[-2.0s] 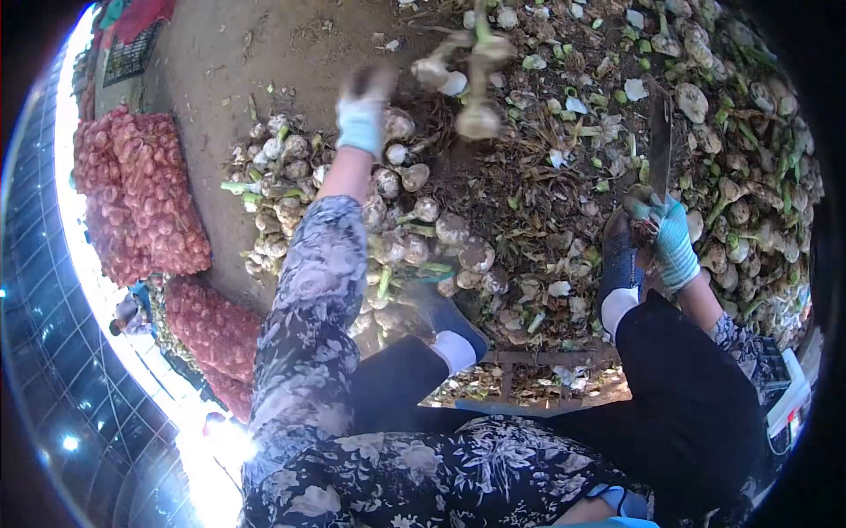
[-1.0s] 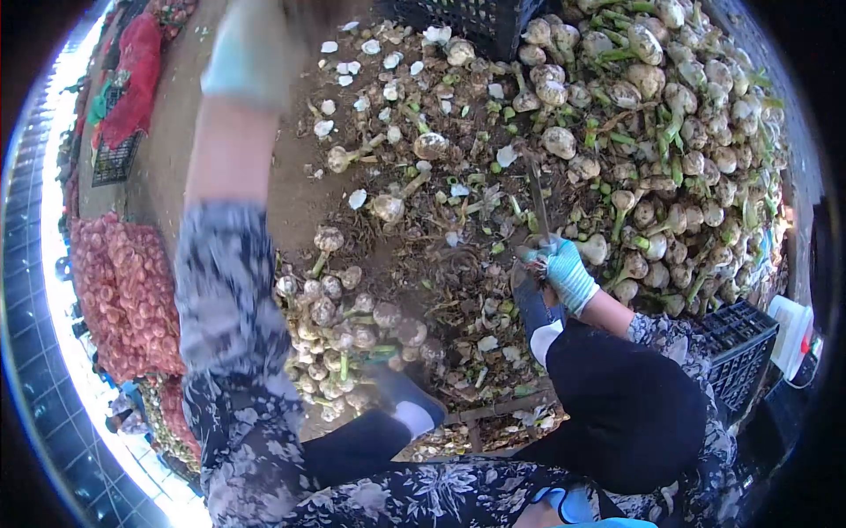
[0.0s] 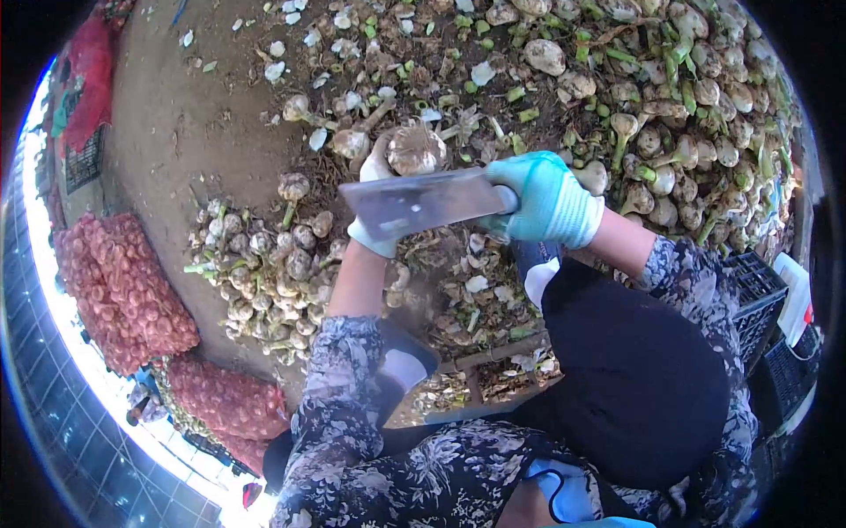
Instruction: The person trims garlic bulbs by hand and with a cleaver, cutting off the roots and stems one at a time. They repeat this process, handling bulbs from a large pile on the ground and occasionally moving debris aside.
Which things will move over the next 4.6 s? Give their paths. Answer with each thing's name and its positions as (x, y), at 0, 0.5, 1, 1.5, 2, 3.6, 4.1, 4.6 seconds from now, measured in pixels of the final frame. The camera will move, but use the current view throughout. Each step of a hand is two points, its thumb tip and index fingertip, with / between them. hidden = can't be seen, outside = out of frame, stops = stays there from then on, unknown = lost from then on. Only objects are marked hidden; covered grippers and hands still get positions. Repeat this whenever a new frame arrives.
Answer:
steel cleaver: (423, 202) (429, 223) (527, 127) (435, 174) (451, 215) (397, 252) (451, 133) (405, 159)
garlic bulb with stem: (415, 150) (424, 187) (352, 173) (351, 153) (296, 167) hidden hidden hidden
garlic bulb with stem: (350, 144) (350, 144) (350, 144) (350, 144) (350, 144) (399, 214) (372, 213) (323, 190)
left hand: (417, 152)/(407, 129) (459, 228)/(412, 174) (377, 181)/(354, 162) (328, 145)/(344, 137) (274, 162)/(298, 162) (436, 254)/(382, 197) (340, 218)/(346, 182) (295, 186)/(320, 159)
right hand: (492, 213)/(492, 186) (501, 220)/(496, 199) (522, 147)/(529, 133) (424, 203)/(436, 191) (451, 231)/(448, 226) (479, 256)/(475, 235) (493, 182)/(498, 167) (436, 232)/(442, 226)

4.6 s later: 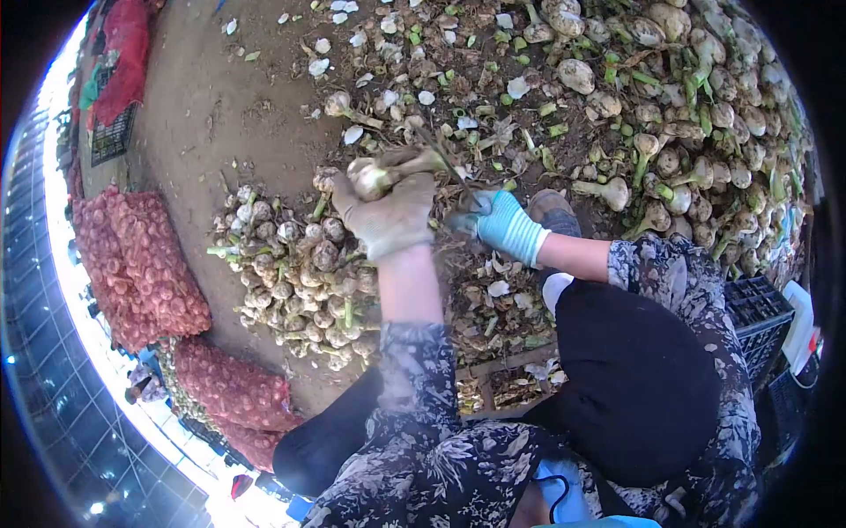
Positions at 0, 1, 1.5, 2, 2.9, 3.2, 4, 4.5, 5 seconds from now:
steel cleaver: (443, 161) (430, 178) (435, 226) (462, 142) (480, 153) (485, 156) (432, 231) (526, 154) (448, 149)
garlic bulb with stem: (337, 103) (422, 150) (435, 186) (384, 135) (660, 24) hidden hidden hidden hidden
garlic bulb with stem: (325, 178) (325, 178) (325, 178) (325, 178) (325, 178) (324, 178) (429, 191) (388, 181) (367, 163)
left hand: (341, 172)/(368, 150) (441, 181)/(429, 145) (453, 215)/(446, 178) (362, 133)/(383, 126) (396, 123)/(363, 96) (331, 171)/(325, 176) (450, 222)/(419, 172) (391, 192)/(394, 167) (344, 159)/(371, 140)
right hand: (467, 232)/(472, 228) (489, 202)/(497, 177) (512, 228)/(510, 205) (481, 210)/(483, 207) (485, 219)/(488, 215) (490, 208)/(503, 202) (502, 228)/(499, 207) (522, 176)/(528, 168) (450, 215)/(458, 213)

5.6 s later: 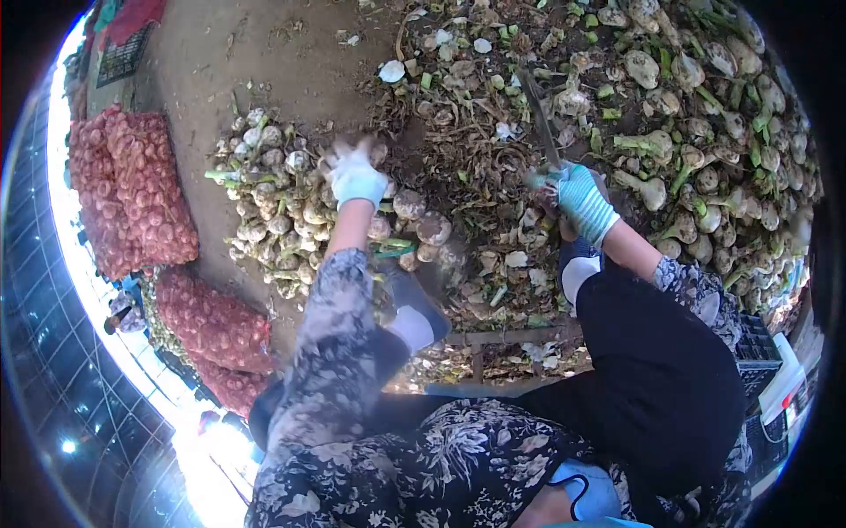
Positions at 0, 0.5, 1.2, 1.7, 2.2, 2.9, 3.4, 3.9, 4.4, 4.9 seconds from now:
steel cleaver: (538, 119) (487, 138) (478, 156) (566, 70) (566, 88) (565, 106) (479, 182) (568, 91) (572, 114) (561, 118)
garlic bulb with stem: (370, 150) (467, 113) (483, 129) (443, 86) (548, 53) hidden hidden hidden hidden hidden
garlic bulb with stem: hidden hidden hidden hidden hidden (399, 163) (493, 147) (448, 84) hidden hidden
left hand: (378, 172)/(356, 144) (484, 136)/(469, 106) (456, 130)/(483, 121) (425, 73)/(445, 71) (523, 135)/(525, 110) (409, 150)/(390, 167) (510, 174)/(497, 130) (435, 82)/(459, 77) (418, 129)/(389, 126) (458, 223)/(442, 211)
right hand: (538, 172)/(544, 177) (534, 190)/(543, 170) (540, 202)/(544, 180) (538, 156)/(551, 159) (521, 187)/(522, 191) (556, 160)/(556, 165) (542, 214)/(548, 192) (553, 179)/(553, 168) (557, 158)/(551, 159) (553, 168)/(552, 167)

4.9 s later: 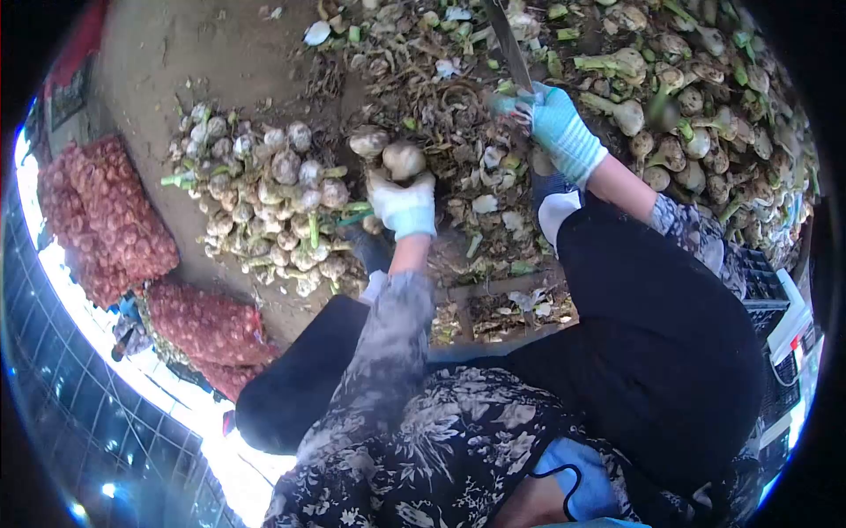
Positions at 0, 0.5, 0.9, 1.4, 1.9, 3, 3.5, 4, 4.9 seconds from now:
steel cleaver: (506, 44) (581, 4) (573, 5) (581, 6) (593, 6) (453, 121) (426, 162) (519, 0) (531, 30)
large garlic bulb: (403, 160) (463, 19) outside outside hidden hidden hidden hidden hidden
garlic bulb with stem: hidden hidden hidden hidden (368, 150) (412, 112) (435, 108) (386, 36) hidden
left hand: (413, 175)/(393, 165) (426, 90)/(391, 79) (476, 12)/outside outside/(467, 4) outside (402, 112)/(403, 98) (464, 151)/(420, 99) (373, 40)/(400, 32) (348, 94)/(318, 92)
right hand: (506, 98)/(505, 98) (558, 61)/(567, 65) (556, 59)/(565, 67) (557, 66)/(561, 54) (565, 51)/(566, 54) (514, 156)/(519, 125) (525, 165)/(523, 138) (514, 102)/(519, 97) (513, 91)/(518, 97)

